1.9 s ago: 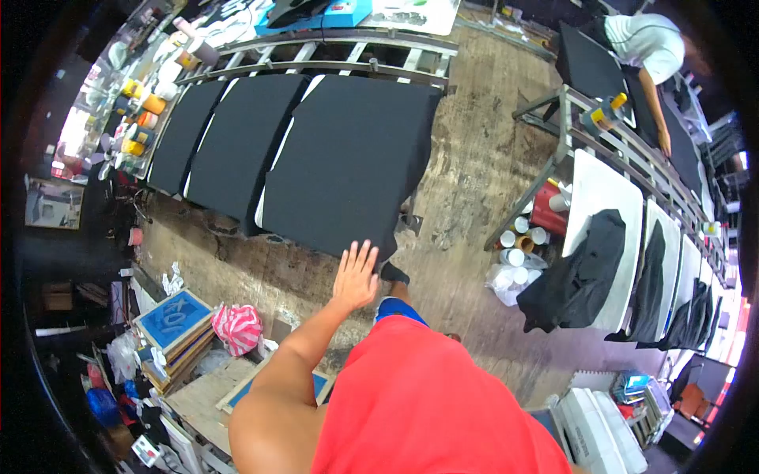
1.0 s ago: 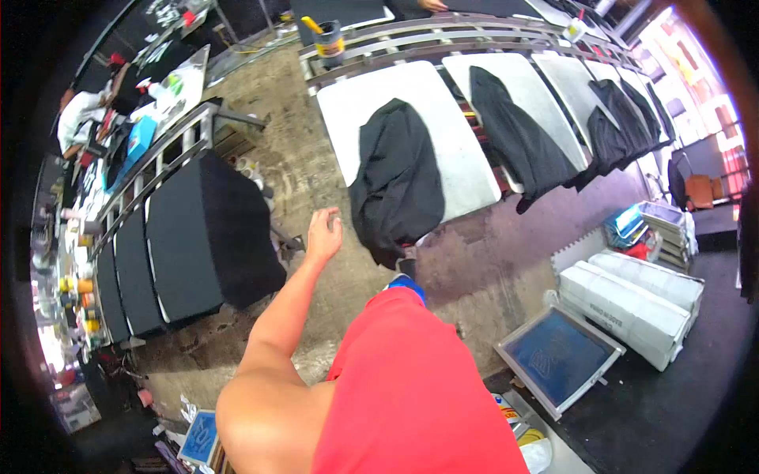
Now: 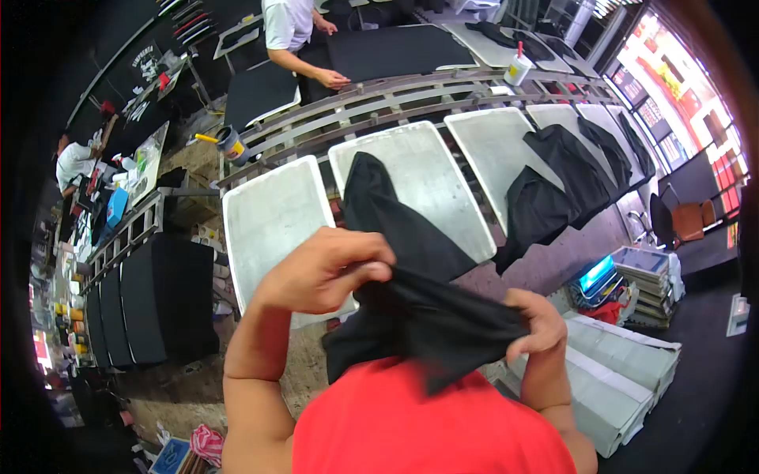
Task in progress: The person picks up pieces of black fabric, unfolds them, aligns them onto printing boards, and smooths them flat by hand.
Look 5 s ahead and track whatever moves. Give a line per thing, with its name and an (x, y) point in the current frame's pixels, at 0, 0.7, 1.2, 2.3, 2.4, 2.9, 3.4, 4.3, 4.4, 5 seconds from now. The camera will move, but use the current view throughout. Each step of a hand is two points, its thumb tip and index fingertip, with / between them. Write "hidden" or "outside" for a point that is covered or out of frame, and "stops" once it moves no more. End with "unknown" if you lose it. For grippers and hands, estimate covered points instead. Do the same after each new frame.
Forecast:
black fabric piece: (429, 326) (423, 195) (409, 234) (399, 159) (401, 211) (413, 247) (407, 239) (489, 237) (515, 238) (571, 276)
left hand: (389, 271)/(383, 262) (253, 149)/(252, 161) (302, 223)/(335, 220) (208, 165)/(219, 148) (229, 196)/(239, 184) (316, 310)/(313, 297) (300, 289)/(299, 292) (436, 277)/(447, 235) (449, 265)/(454, 218) (462, 232)/(471, 236)
right hand: (501, 349)/(497, 314) (570, 130)/(568, 136) (518, 210)/(497, 217) (649, 165)/(649, 149) (606, 166)/(599, 158) (522, 290)/(517, 283) (517, 285)/(518, 284) (586, 190)/(569, 205) (609, 179)/(595, 199) (640, 141)/(627, 143)

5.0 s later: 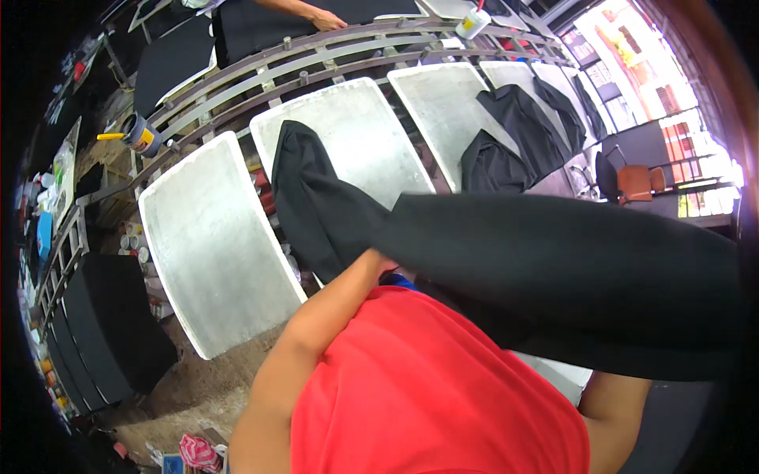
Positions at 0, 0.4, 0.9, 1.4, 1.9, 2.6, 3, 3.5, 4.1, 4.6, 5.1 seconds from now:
black fabric piece: (546, 273) (547, 268) (480, 251) (406, 231) (379, 215) (358, 237) (382, 232) (400, 239) (389, 236) (411, 178) outside
left hand: (421, 222)/(430, 222) (189, 309)/(194, 231) (327, 301)/(340, 283) (382, 246)/(387, 225) (275, 206)/(279, 192) (214, 228)/(228, 225) (228, 224)/(235, 213) (311, 218)/(319, 204) (262, 199)/(276, 218) (133, 197)/(147, 154) unknown
right hand: (685, 206)/(666, 193) (742, 243)/(737, 226) (622, 182)/(615, 177) (413, 288)/(409, 226) (493, 199)/(489, 185) (529, 156)/(519, 159) (523, 163)/(508, 166) (477, 188)/(469, 196) (497, 184)/(483, 192) (668, 193)/(665, 164) unknown

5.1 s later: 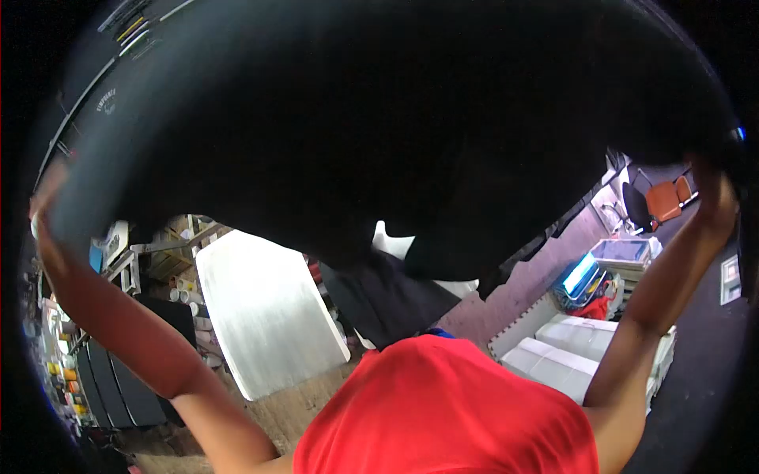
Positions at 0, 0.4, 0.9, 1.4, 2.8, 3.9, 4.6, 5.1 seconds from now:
black fabric piece: (385, 124) (395, 223) (389, 281) (386, 270) (382, 285) (388, 250) (342, 136) (369, 117)
left hand: (84, 173)/(82, 145) (257, 232)/(266, 219) (328, 378)/(331, 374) (279, 318)/(282, 301) (288, 321)/(283, 320) (264, 277)/(245, 259) (54, 221)/(54, 179) unknown
right hand: (705, 149)/(706, 125) (504, 210)/(494, 203) (494, 337)/(491, 338) (529, 262)/(522, 255) (479, 281)/(476, 272) (523, 221)/(514, 212) (614, 12)/(596, 2) outside

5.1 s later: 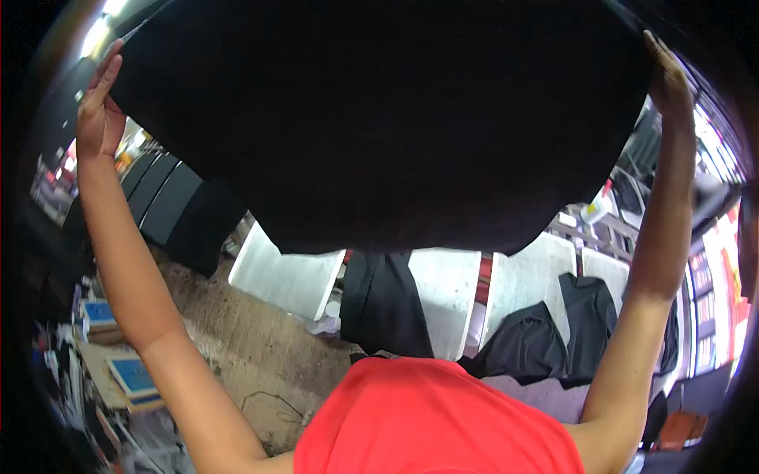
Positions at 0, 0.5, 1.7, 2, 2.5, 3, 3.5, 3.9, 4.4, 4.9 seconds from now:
black fabric piece: (389, 118) (252, 154) (224, 246) (348, 294) (332, 260) (250, 177) (310, 230) (324, 239) (325, 240) (323, 245)
right hand: (645, 44)/(629, 32) outside (433, 12)/(421, 7) (512, 101)/(508, 97) (339, 86)/(338, 88) (335, 53)/(329, 52) (373, 153)/(371, 151) (392, 168)/(389, 166) (400, 175)/(397, 171) (398, 183)/(399, 183)

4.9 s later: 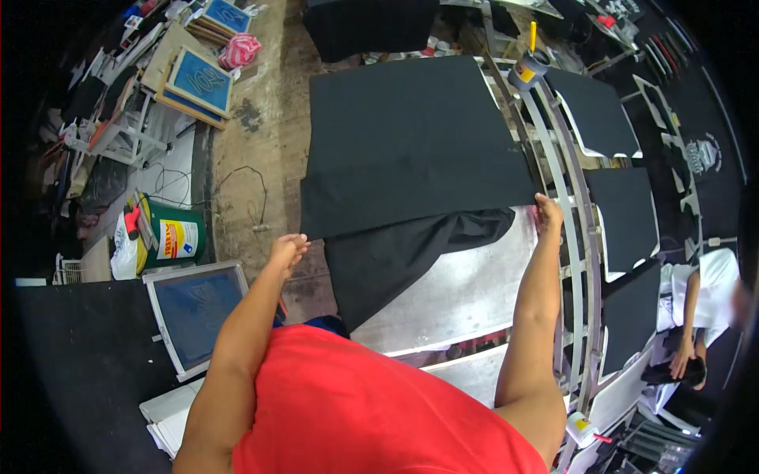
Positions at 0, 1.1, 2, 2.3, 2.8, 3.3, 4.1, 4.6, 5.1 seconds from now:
black fabric piece: (409, 146) (415, 149) (415, 148) (415, 150) (417, 153) stops
left hand: (305, 234)/(303, 234) (303, 244)/(302, 244) (304, 248)/(303, 250) (303, 249)/(303, 250) (305, 252)/(303, 253) (305, 254)/(304, 255) (306, 258)/(304, 259) (307, 261)/(304, 261) (307, 264)/(306, 264)
right hand: (536, 192)/(537, 192) (561, 187)/(564, 190) (561, 192)/(562, 194) (560, 191)/(562, 195) (561, 192)/(561, 193) (561, 195)/(563, 199) (561, 199)/(564, 205) stops

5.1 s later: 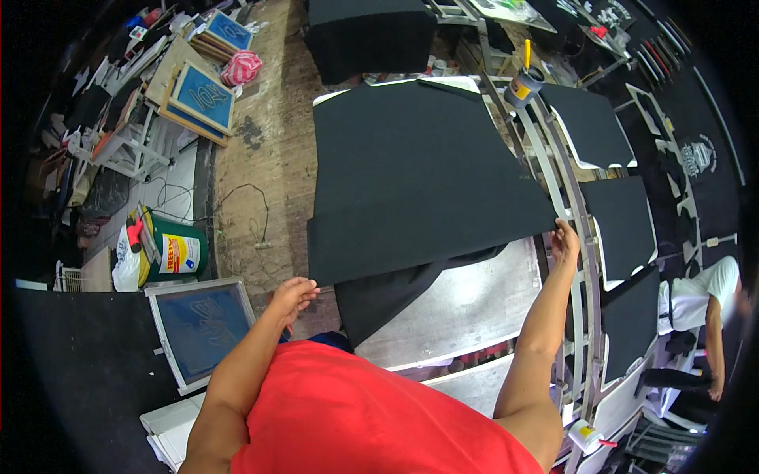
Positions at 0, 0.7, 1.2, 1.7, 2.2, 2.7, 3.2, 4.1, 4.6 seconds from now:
left hand: (313, 280)/(311, 280) (314, 280)/(312, 281) (315, 281)/(313, 282) (315, 284)/(315, 286) (304, 222)/(303, 211) (371, 140)/(380, 120) (373, 133)/(385, 117) (396, 102)/(411, 89) (424, 94)/(440, 84)
right hand: (558, 215)/(562, 222) (556, 217)/(559, 222) (556, 218)/(558, 223) (557, 221)/(557, 226) (542, 272)/(542, 274) (430, 165)/(443, 158) (456, 76)/(468, 72) (465, 139)/(487, 139) (478, 148)/(496, 149)

